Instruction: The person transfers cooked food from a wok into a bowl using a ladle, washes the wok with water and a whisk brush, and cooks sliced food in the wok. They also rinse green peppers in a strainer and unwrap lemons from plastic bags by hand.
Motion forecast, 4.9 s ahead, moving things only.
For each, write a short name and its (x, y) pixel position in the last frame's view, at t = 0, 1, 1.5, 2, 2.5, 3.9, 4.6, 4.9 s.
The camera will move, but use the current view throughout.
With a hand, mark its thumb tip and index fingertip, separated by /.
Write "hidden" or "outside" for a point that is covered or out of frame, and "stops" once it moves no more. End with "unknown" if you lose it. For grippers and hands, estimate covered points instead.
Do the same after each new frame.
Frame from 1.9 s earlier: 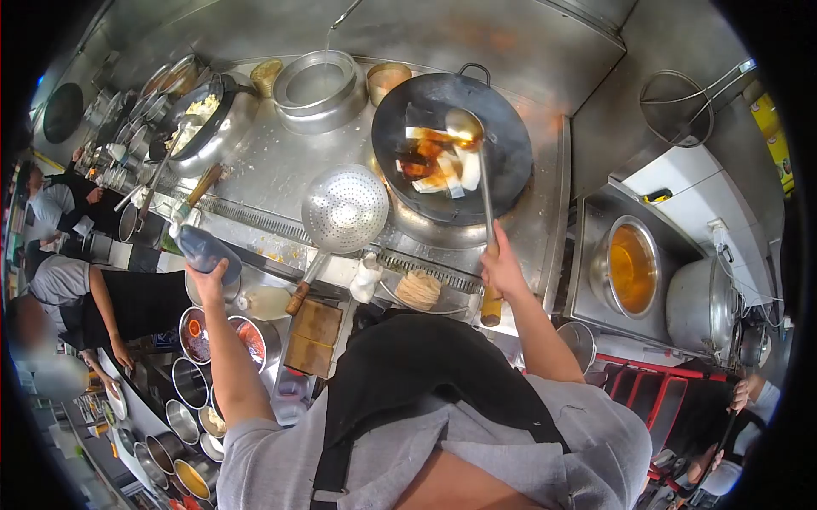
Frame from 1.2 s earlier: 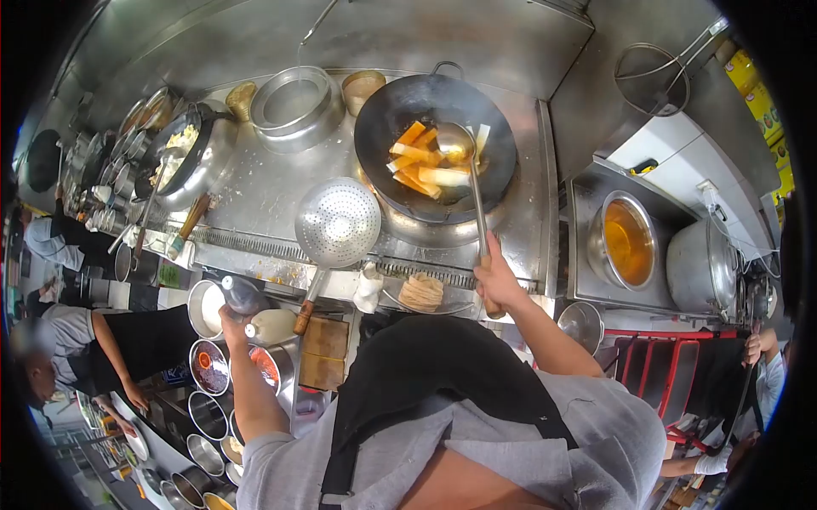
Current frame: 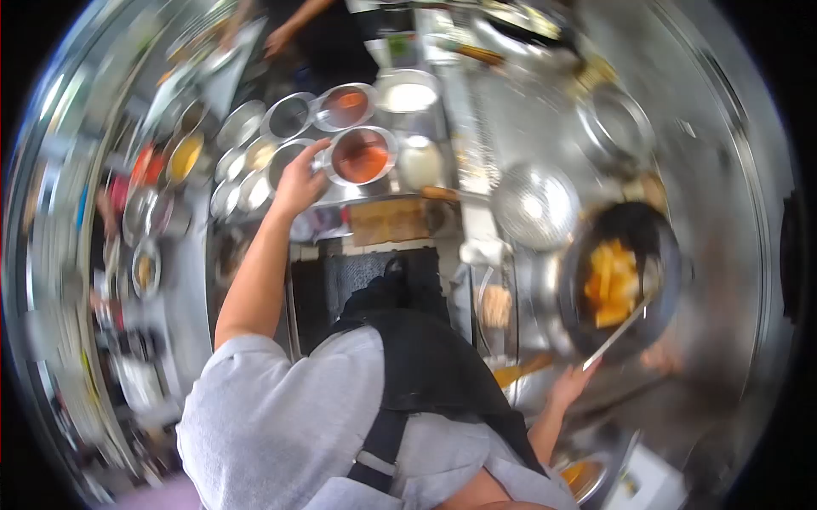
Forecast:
long steel ladle with wooden handle: (628, 319) (595, 332) (579, 337) (606, 365) (660, 222) (586, 240) (626, 215) (632, 151)
small steel bowl: hidden (206, 415) (191, 331) (313, 230) (519, 205) (535, 205) stops
bunch of loose green peppers: hidden (206, 416) (190, 333) (308, 233) (516, 205) (540, 217) (545, 213) (535, 208)
left hand: (323, 173)/(327, 143) (184, 417)/(179, 413) (182, 348)/(181, 344) (280, 242)/(285, 231) (500, 204)/(497, 197) (537, 208)/(542, 198) (532, 213)/(550, 204) (546, 202)/(551, 195)
right hand: (571, 369)/(601, 358) (506, 308)/(528, 288) (537, 352)/(559, 340) (544, 385)/(576, 386) (622, 254)/(634, 248) (574, 295)/(580, 275) (592, 283)/(615, 260) (609, 172)/(628, 162)

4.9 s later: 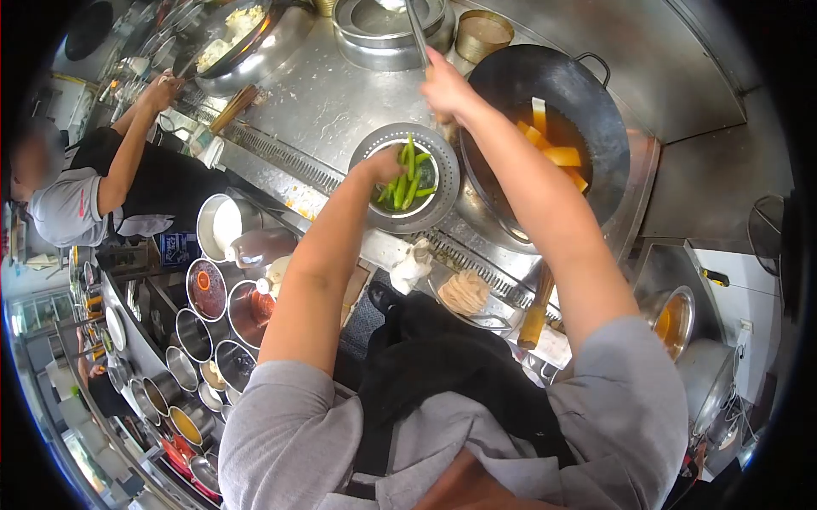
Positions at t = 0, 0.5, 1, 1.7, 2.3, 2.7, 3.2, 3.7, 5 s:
long steel ladle with wooden handle: (419, 38) (394, 33) (456, 106) (485, 238) (491, 236) (499, 196) (419, 41) (390, 35) (420, 59)
small steel bowl: (405, 178) (405, 178) (405, 178) (405, 178) (405, 178) (405, 178) (405, 178) (405, 178) (393, 164)
bunch of loose green peppers: (406, 178) (412, 172) (411, 176) (406, 171) (414, 169) (406, 170) (407, 158) (403, 162) (376, 158)
left hand: (407, 167)/(405, 151) (407, 198)/(397, 153) (400, 179)/(389, 156) (409, 196)/(396, 186) (420, 193)/(400, 154) (414, 162)/(396, 156) (426, 169)/(388, 155) (414, 173)/(389, 156) (374, 169)/(372, 143)
right hand: (422, 86)/(428, 51) (398, 33)/(399, 37) (504, 142)/(490, 121) (525, 339)/(515, 261) (524, 364)/(528, 288) (522, 325)/(532, 252) (416, 91)/(428, 53) (377, 51)/(378, 49) (429, 57)/(434, 65)

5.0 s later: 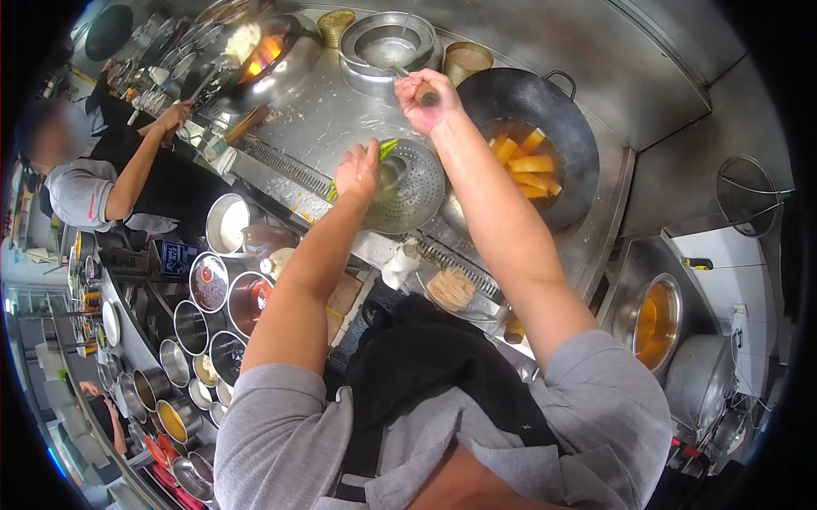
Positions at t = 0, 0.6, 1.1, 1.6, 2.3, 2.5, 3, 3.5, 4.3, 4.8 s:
long steel ladle with wooden handle: (406, 74) (415, 110) (452, 190) (424, 78) (396, 67) (414, 86) (445, 189) (459, 205) (583, 290) (565, 299)
bunch of loose green peppers: (371, 161) (366, 160) (401, 197) (398, 180) (388, 183) (394, 180) (403, 188) (403, 188) (403, 182) (383, 138)
left hand: (370, 170)/(369, 148) (380, 171)/(358, 148) (407, 190)/(379, 171) (403, 183)/(382, 157) (375, 192)/(360, 171) (396, 185)/(373, 160) (393, 174)/(383, 169) (397, 206)/(407, 175) (402, 198)/(389, 182) (394, 146)/(396, 134)
right hand: (412, 73)/(416, 78) (429, 116)/(433, 123) (489, 245)/(475, 203) (426, 126)/(433, 92) (398, 65)/(398, 68) (425, 95)/(425, 94) (478, 233)/(459, 198) (494, 277)/(487, 226) (544, 341)/(572, 321) (535, 332)/(542, 318)

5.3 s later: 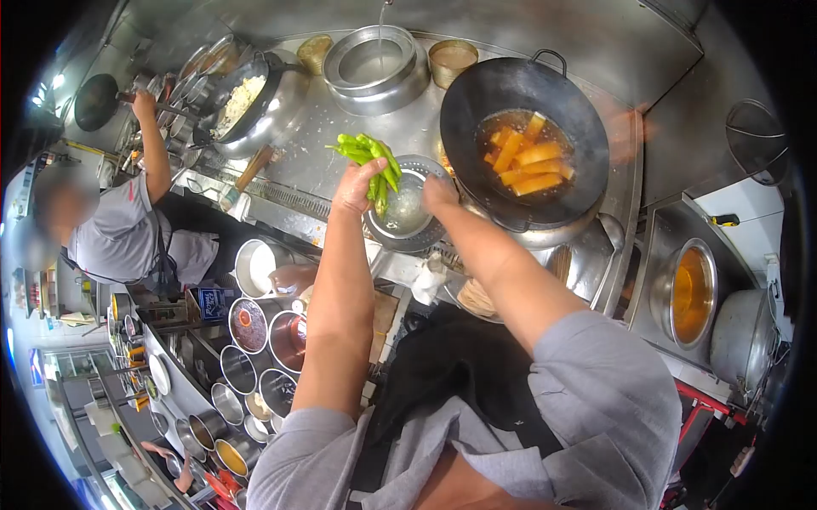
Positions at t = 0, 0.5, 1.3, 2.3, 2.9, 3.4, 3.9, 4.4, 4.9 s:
small steel bowl: (402, 204) (404, 202) (504, 361) outside outside outside stops
bunch of loose green peppers: (369, 161) (323, 165) (546, 365) outside outside outside stops
left hand: (383, 160)/(381, 145) (337, 154)/(337, 139) (536, 367)/(558, 340) outside outside outside outside outside outside
right hand: (428, 189)/(432, 179) (419, 196)/(420, 191) (513, 374)/(517, 361) outside outside outside outside outside outside

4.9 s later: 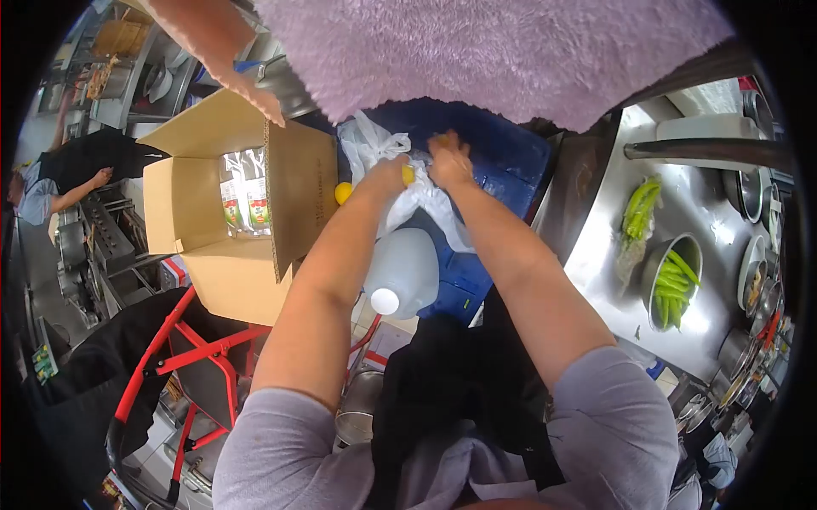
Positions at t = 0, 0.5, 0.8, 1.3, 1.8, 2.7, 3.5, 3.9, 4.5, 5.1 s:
white plastic bag: (402, 181) (374, 227) stops
yellow lemon: (443, 140) (465, 176) (430, 267) (432, 325) (433, 333) (452, 422) (446, 350) (469, 365) (376, 258) (401, 402)
yellow lemon: (406, 173) (390, 159) (416, 328) (445, 377) (435, 378) (397, 443) (417, 387) (427, 409) (429, 311) (416, 360)
clear plastic wrapper: hidden hidden (438, 256) (474, 308) (485, 320) (499, 378) (477, 356) (519, 278) (455, 361) (471, 397)
clear plastic wrapper: hidden hidden (417, 334) (473, 376) (441, 380) (398, 441) (420, 390) (427, 412) (434, 305) (436, 349)
left hand: (403, 180)/(406, 159) (391, 154)/(386, 129) (415, 267)/(430, 246) (452, 331)/(449, 259) (457, 336)/(448, 261) (428, 442)/(491, 370) (465, 359)/(472, 292) (457, 380)/(497, 302) (374, 254)/(372, 232) (374, 363)/(436, 307)
right hand: (432, 168)/(433, 141) (477, 148)/(466, 132) (446, 246)/(446, 247) (489, 289)/(500, 296) (475, 348)/(482, 315) (509, 364)/(484, 306) (469, 351)/(487, 337) (542, 256)/(556, 262) (422, 328)/(424, 263) (443, 362)/(416, 314)

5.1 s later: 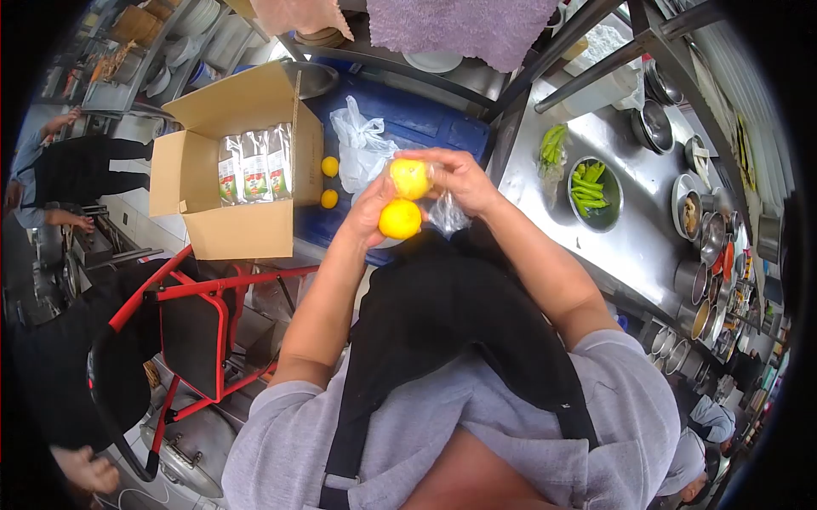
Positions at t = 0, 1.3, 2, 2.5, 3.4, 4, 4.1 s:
yellow lemon: (400, 219) (403, 237) (411, 268) (383, 228) (386, 246) (322, 273) (326, 269)
yellow lemon: (408, 177) (407, 197) (439, 236) (409, 191) (388, 204) (316, 240) (317, 239)
clear plastic wrapper: (446, 213) (459, 226) (479, 200) (456, 221) (438, 219) (403, 132) (374, 106)
clear plastic wrapper: (419, 177) (423, 197) (449, 252) (416, 202) (422, 192) (399, 128) (371, 102)
left hand: (385, 175)/(416, 165) (423, 212)/(416, 176) (433, 262)/(460, 213) (393, 202)/(413, 167) (388, 217)/(392, 180) (316, 244)/(322, 230) (320, 239)/(319, 230)
right hand: (425, 176)/(406, 157) (431, 200)/(448, 196) (451, 175)/(461, 168) (434, 173)/(417, 147) (427, 172)/(424, 181) (390, 104)/(390, 102) (374, 97)/(375, 91)

